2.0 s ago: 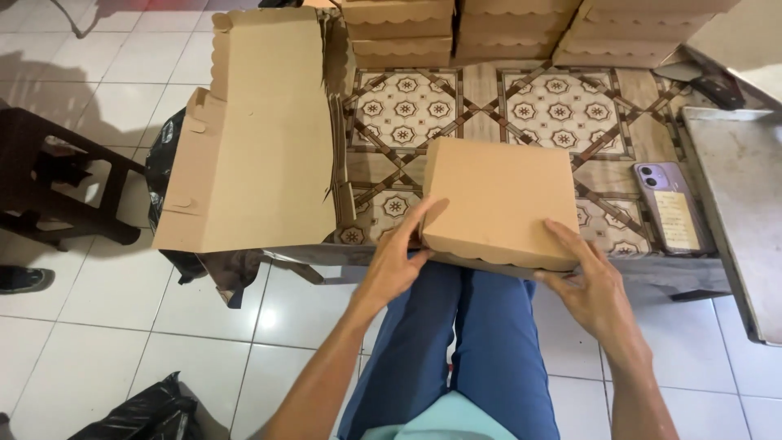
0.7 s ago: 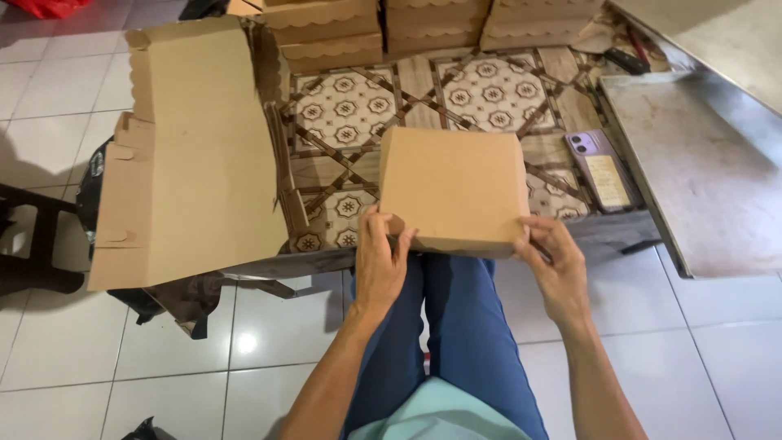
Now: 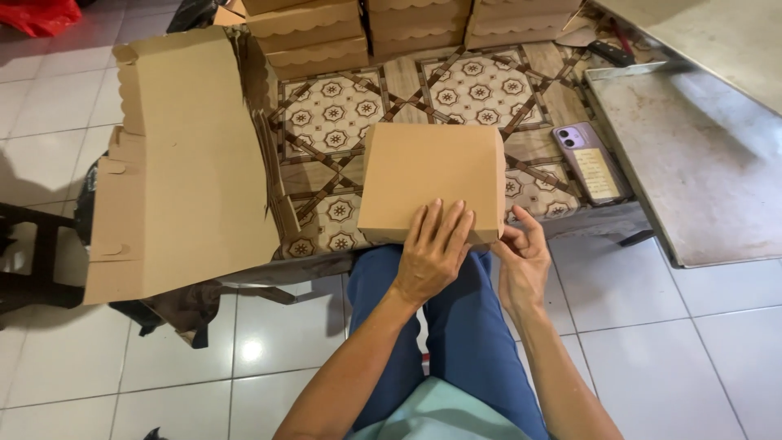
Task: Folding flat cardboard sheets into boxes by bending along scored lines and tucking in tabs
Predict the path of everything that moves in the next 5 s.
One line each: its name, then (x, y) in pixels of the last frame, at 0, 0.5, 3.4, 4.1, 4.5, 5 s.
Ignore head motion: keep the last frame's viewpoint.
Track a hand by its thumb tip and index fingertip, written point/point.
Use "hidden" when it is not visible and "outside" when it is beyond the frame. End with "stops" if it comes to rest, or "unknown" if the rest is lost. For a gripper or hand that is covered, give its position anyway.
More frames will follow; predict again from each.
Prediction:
left hand: (471, 240)/(472, 213) (470, 240)/(474, 216) outside (273, 168)/(261, 173) (260, 166)/(256, 173) (258, 168)/(253, 175)
right hand: (485, 244)/(514, 207) (497, 246)/(510, 215) (455, 234)/(448, 231) (420, 238)/(408, 227) (423, 236)/(415, 220) (604, 191)/(606, 211)

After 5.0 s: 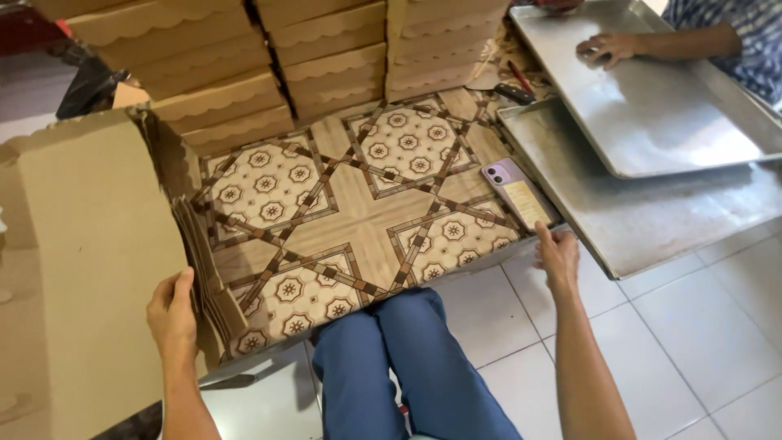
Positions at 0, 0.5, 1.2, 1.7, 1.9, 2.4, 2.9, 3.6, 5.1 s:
purple smartphone: (518, 196) (517, 196) (519, 195) (497, 197) (492, 202) (486, 192) (498, 190) (500, 198) (501, 200)
left hand: (189, 268)/(184, 274) (187, 274)/(189, 276) (184, 276)/(194, 276) (179, 276)/(183, 282) (178, 277)/(183, 283) (174, 276)/(183, 282) (170, 281)/(185, 294) (169, 282)/(180, 303) (171, 282)/(183, 284)
right hand: (537, 222)/(543, 238) (531, 214)/(544, 227) (515, 227)/(551, 226) (503, 242)/(504, 238) (501, 245)/(501, 243) (473, 213)/(511, 195) (479, 212)/(531, 183) (491, 235)/(535, 209) (535, 220)/(533, 206)

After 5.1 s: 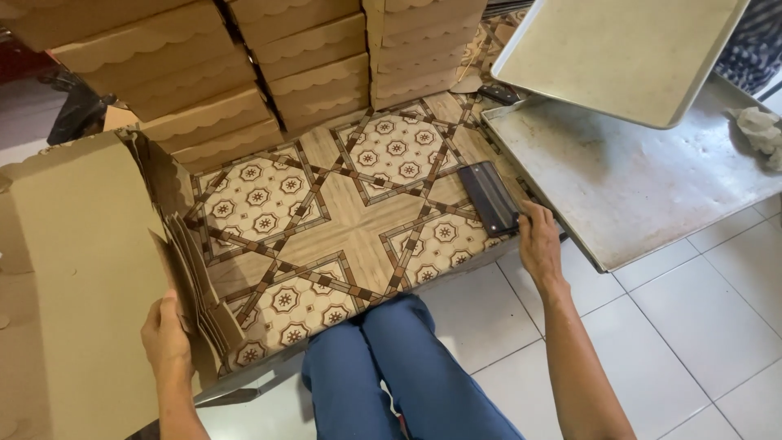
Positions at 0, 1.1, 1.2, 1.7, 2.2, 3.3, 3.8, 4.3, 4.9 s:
left hand: (168, 296)/(180, 298) (147, 319)/(146, 324) (147, 318)/(148, 324) (148, 321)/(141, 342) (151, 318)/(149, 322) stops
right hand: (524, 217)/(521, 203) (526, 224)/(524, 210) (515, 224)/(522, 208) (484, 237)/(517, 201) (483, 232)/(509, 203) (490, 230)/(485, 209) (486, 230)/(491, 206) (487, 232)/(518, 218) (481, 229)/(520, 202)

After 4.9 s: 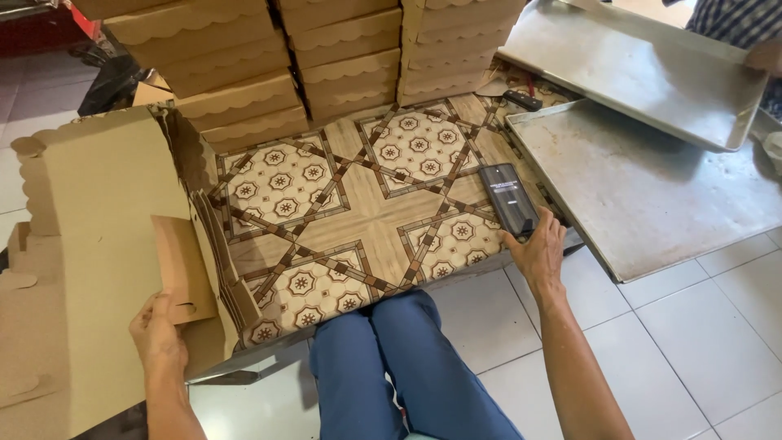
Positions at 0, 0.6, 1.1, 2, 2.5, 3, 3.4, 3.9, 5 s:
purple smartphone: (510, 199) (510, 199) (510, 202) (534, 215) (527, 210) stops
scalloped cardboard box sheet: (112, 257) (113, 258) (109, 265) (276, 295) (307, 292) (303, 296) (334, 279) (353, 270) (412, 240)
scalloped cardboard box sheet: hidden hidden hidden hidden hidden hidden (261, 386) (281, 368) (78, 322)
left hand: (171, 292)/(171, 294) (170, 294)/(171, 295) (160, 294)/(163, 317) (384, 291)/(385, 301) (391, 308)/(394, 322) (236, 363)/(191, 339) (238, 351)/(238, 330) (272, 348)/(269, 363) outside
right hand: (498, 233)/(540, 210) (503, 233)/(540, 211) (504, 236)/(539, 212) (567, 238)/(560, 244) (448, 277)/(446, 275) (415, 289)/(437, 297) (439, 277)/(434, 281) (456, 283)/(464, 249) (499, 270)/(500, 274)

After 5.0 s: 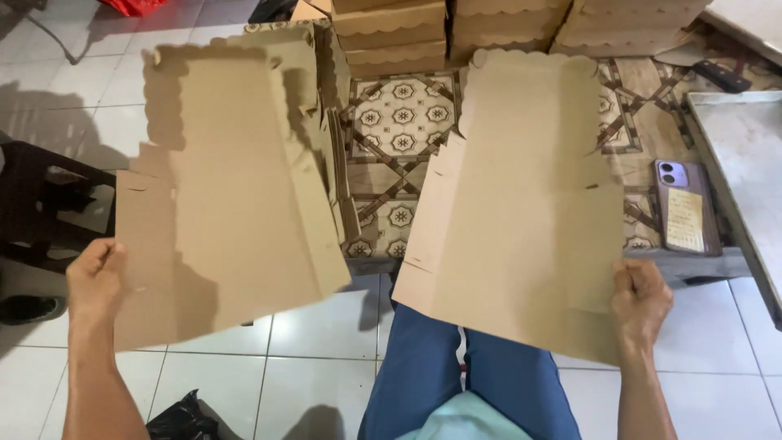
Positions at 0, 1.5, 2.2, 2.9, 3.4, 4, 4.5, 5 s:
scalloped cardboard box sheet: (525, 208) (524, 172) (489, 160) (480, 147) (483, 143) stops
scalloped cardboard box sheet: (226, 196) (238, 182) stops
left hand: (121, 249)/(129, 254) (489, 248)/(498, 249) (444, 242)/(441, 236) (429, 222)/(429, 224) (431, 223)/(430, 226) (429, 225)/(431, 228) (429, 227)/(433, 228) (429, 227)/(439, 226)
right hand: (620, 268)/(620, 272) (584, 276)/(576, 271) (479, 265)/(478, 262) (448, 228)/(443, 241) (443, 234)/(436, 237) (442, 239)/(432, 237) (445, 238)/(437, 238) (448, 231)/(450, 238)

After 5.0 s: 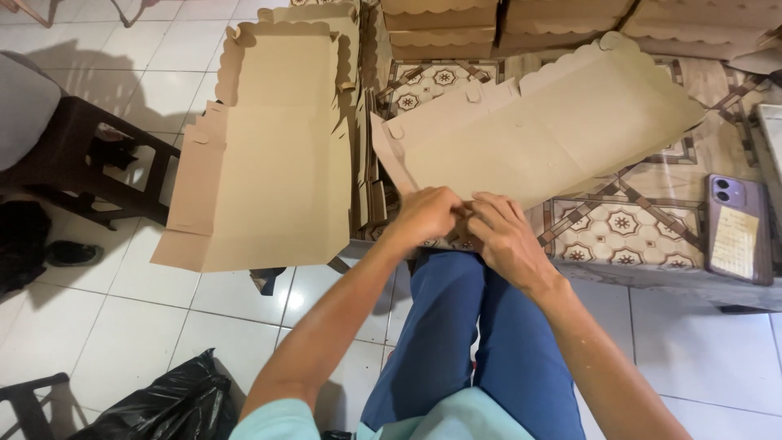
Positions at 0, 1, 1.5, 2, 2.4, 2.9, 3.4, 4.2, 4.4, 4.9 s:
scalloped cardboard box sheet: (525, 137) (525, 132) (522, 142) (528, 146) (526, 143) (525, 142) (538, 150) (535, 127) stops
left hand: (454, 217)/(464, 217) (505, 179)/(501, 186) (550, 206)/(555, 205) (551, 226)/(558, 226) (566, 195)/(573, 184) (579, 177)/(580, 166) (577, 202)/(579, 195) (538, 186)/(540, 189) stops
right hand: (474, 223)/(474, 230) (532, 234)/(530, 210) (592, 197)/(593, 180) (586, 190)/(587, 186) (584, 199)/(590, 166) (539, 217)/(565, 185) (530, 218)/(526, 210) (552, 204)/(544, 205) stops

